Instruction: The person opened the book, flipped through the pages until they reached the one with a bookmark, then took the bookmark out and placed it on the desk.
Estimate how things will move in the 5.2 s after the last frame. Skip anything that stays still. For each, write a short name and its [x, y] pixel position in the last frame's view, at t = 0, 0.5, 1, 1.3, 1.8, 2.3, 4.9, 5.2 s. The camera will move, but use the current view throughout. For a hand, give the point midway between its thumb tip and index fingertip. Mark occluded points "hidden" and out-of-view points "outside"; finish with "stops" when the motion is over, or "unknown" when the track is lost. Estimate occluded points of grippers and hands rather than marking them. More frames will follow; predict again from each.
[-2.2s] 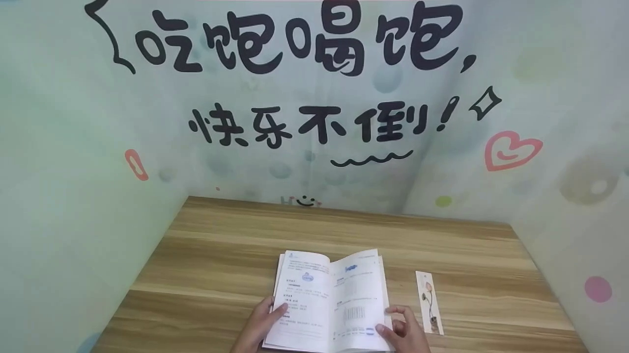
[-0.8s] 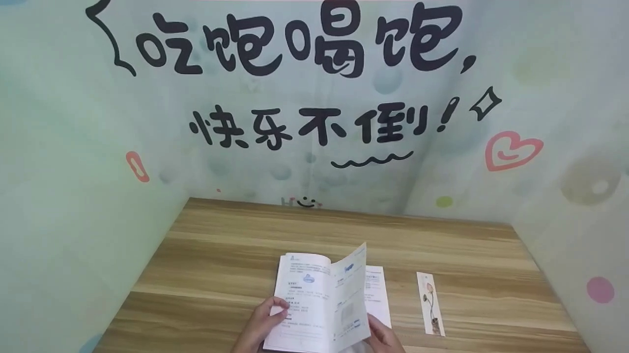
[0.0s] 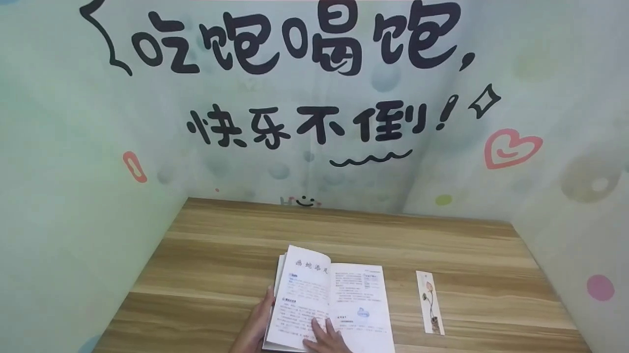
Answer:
right hand: outside [331, 326] unknown

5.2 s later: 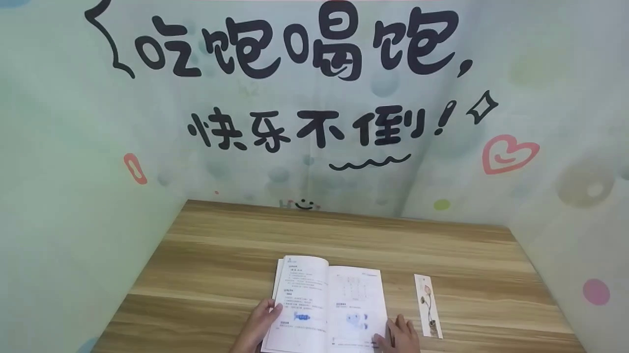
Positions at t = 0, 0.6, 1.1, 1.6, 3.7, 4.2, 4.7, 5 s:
right hand: [376, 320] [385, 314] [381, 310] [381, 306] [300, 334] unknown

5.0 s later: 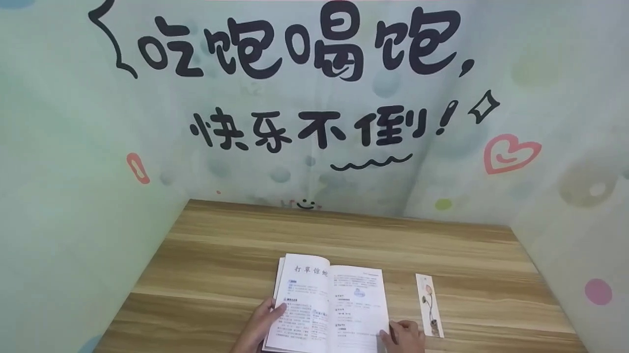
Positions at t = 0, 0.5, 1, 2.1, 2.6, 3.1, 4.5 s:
right hand: [384, 320] [383, 318] [386, 315] [380, 317] [380, 320] [365, 318] [295, 351]

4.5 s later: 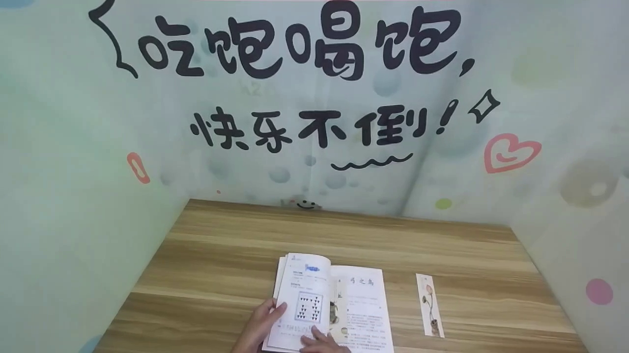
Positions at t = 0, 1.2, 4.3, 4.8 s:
cream bookmark with dark ink painting: [338, 306] [339, 307] hidden [451, 308]
right hand: [296, 351] [336, 323] unknown

